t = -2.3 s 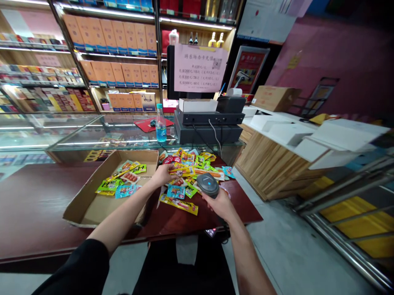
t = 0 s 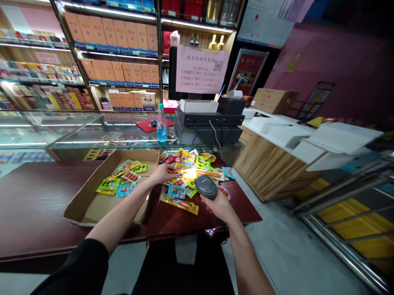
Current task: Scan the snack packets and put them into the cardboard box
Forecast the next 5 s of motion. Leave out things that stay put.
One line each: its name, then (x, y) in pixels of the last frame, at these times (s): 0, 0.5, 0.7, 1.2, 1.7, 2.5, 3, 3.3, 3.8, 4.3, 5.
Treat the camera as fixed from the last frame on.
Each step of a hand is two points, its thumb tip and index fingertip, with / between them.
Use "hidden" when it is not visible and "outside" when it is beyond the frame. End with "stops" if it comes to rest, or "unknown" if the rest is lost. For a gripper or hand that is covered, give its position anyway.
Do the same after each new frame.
handheld barcode scanner: (207, 188) (202, 182) (201, 181) (217, 185) (212, 186) (208, 188) (200, 184) (198, 185) (210, 186) (206, 186) (204, 189)
large sausage in yellow-backed wrapper: (185, 172) (142, 172) (121, 171) (105, 188) stops
small yellow snack packet: hidden hidden hidden hidden (180, 167) (185, 165) (136, 163) (124, 177) stops
blue mini-sausage packet: (177, 192) (177, 192) (177, 192) (177, 192) (177, 192) (177, 192) (177, 192) (177, 192) (177, 192) (178, 185) (186, 171)
right hand: (201, 195)/(204, 198) (196, 189)/(199, 192) (194, 189)/(198, 192) (208, 191)/(211, 193) (205, 192)/(207, 192) (203, 195)/(205, 195) (194, 192)/(197, 194) (192, 192)/(194, 192) (203, 192)/(206, 195) (200, 193)/(202, 194) (198, 196)/(200, 196)

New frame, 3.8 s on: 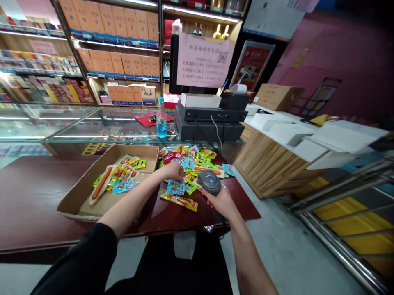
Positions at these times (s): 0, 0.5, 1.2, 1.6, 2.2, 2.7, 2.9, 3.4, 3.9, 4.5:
handheld barcode scanner: (210, 184) (206, 183) (203, 186) (202, 187) (202, 187) (202, 186) (202, 186) (201, 186) (198, 185) (205, 179)
blue mini-sausage packet: (176, 188) (178, 181) (186, 168) (185, 168) (186, 167) (185, 166) (185, 166) (185, 167) (183, 166) (114, 196)
left hand: (182, 182)/(182, 178) (177, 188)/(176, 182) (186, 178)/(183, 172) (186, 179)/(183, 172) (184, 178)/(182, 171) (184, 178)/(182, 171) (183, 177)/(181, 171) (183, 178)/(182, 172) (179, 175)/(179, 169) (148, 165)/(147, 163)
right hand: (203, 190)/(206, 192) (199, 191)/(202, 191) (197, 194)/(200, 193) (197, 195)/(198, 191) (197, 196)/(197, 191) (197, 195)/(197, 190) (197, 194)/(197, 190) (195, 194)/(195, 189) (192, 193)/(193, 190) (198, 186)/(200, 189)

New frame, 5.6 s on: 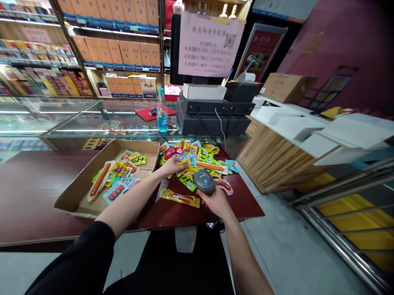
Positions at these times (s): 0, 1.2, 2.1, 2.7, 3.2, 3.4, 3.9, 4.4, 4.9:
handheld barcode scanner: (204, 183) (203, 185) (191, 180) (216, 186) (209, 186) (209, 187) stops
yellow mini-sausage packet: (184, 161) (187, 166) (123, 179) stops
green snack packet: (188, 182) (188, 182) (188, 182) (188, 182) (188, 182) (190, 183) (190, 176) (190, 168) (187, 165)
left hand: (187, 168)/(182, 164) (189, 166)/(183, 159) (131, 154)/(127, 150) (192, 175)/(191, 171) (188, 178)/(187, 173) (189, 183)/(188, 174) (190, 172)/(187, 171) (189, 165)/(185, 163) (187, 162)/(182, 160)
right hand: (198, 191)/(199, 187) (198, 192)/(198, 187) (186, 189)/(187, 186) (208, 192)/(211, 194) (203, 193)/(206, 196) (202, 193)/(204, 194) (201, 195)/(202, 195) (200, 196)/(201, 194) (200, 196)/(201, 192)

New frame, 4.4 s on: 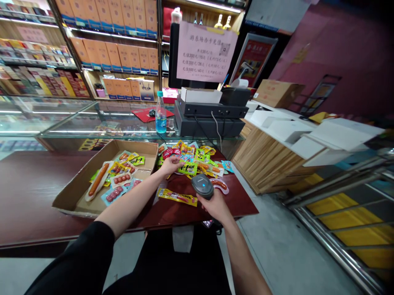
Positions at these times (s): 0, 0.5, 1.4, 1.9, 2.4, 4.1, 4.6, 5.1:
handheld barcode scanner: (203, 187) (203, 187) (194, 185) (201, 192) (200, 188) (196, 186) stops
green snack packet: (188, 168) (185, 165) (139, 172) stops
long yellow sausage packet: (178, 197) (178, 197) (178, 197) (183, 199) (176, 177) (177, 161) stops
left hand: (187, 165)/(183, 163) (184, 162)/(180, 160) (145, 161)/(143, 159) (179, 205)/(182, 196) (180, 180)/(177, 182) (176, 154)/(174, 152) stops
right hand: (198, 194)/(198, 192) (198, 194)/(198, 191) (190, 192)/(191, 187) (196, 200)/(197, 194) (195, 195)/(197, 192) (192, 193)/(192, 187) stops

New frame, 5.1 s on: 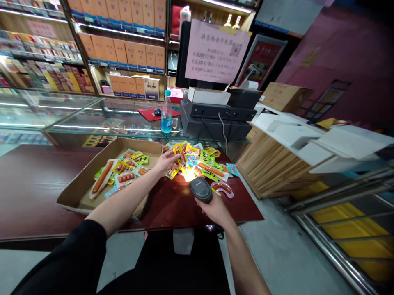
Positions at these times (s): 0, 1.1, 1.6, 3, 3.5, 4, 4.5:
handheld barcode scanner: (201, 191) hidden (221, 190) (219, 189) (219, 190) (216, 189) (207, 186)
long yellow sausage packet: (183, 161) (142, 175) stops
yellow mini-sausage packet: (198, 172) (198, 172) (198, 170) (200, 170) (200, 170) (189, 153) (126, 172)
left hand: (182, 155)/(180, 153) (175, 155)/(173, 153) (197, 175)/(205, 166) (201, 170)/(196, 165) (202, 171)/(197, 167) (189, 155)/(184, 153) (149, 156)/(147, 155)

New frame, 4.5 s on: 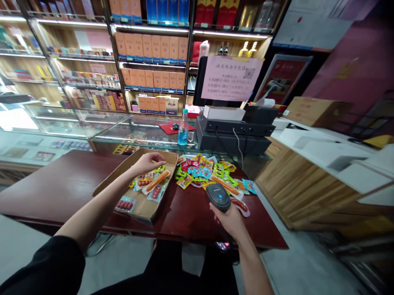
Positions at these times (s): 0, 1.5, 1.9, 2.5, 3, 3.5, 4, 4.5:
handheld barcode scanner: (219, 197) (239, 206) (241, 206) (239, 206) (243, 206) (252, 206) (244, 205) (233, 201)
green snack packet: hidden (220, 192) (220, 192) (220, 192) (220, 192) (221, 192) (213, 187) (211, 181)
left hand: (166, 164)/(164, 163) (214, 191)/(215, 189) (214, 193)/(216, 189) (211, 194)/(214, 190) (212, 196)/(214, 190) (216, 200)/(218, 192) (211, 195)/(214, 185) (212, 175)/(211, 169)
right hand: (210, 204)/(215, 209) (231, 211)/(233, 214) (232, 211)/(236, 215) (230, 211)/(234, 215) (234, 210)/(237, 214) (241, 208)/(241, 216) (234, 208)/(236, 213) (224, 205)/(226, 204)

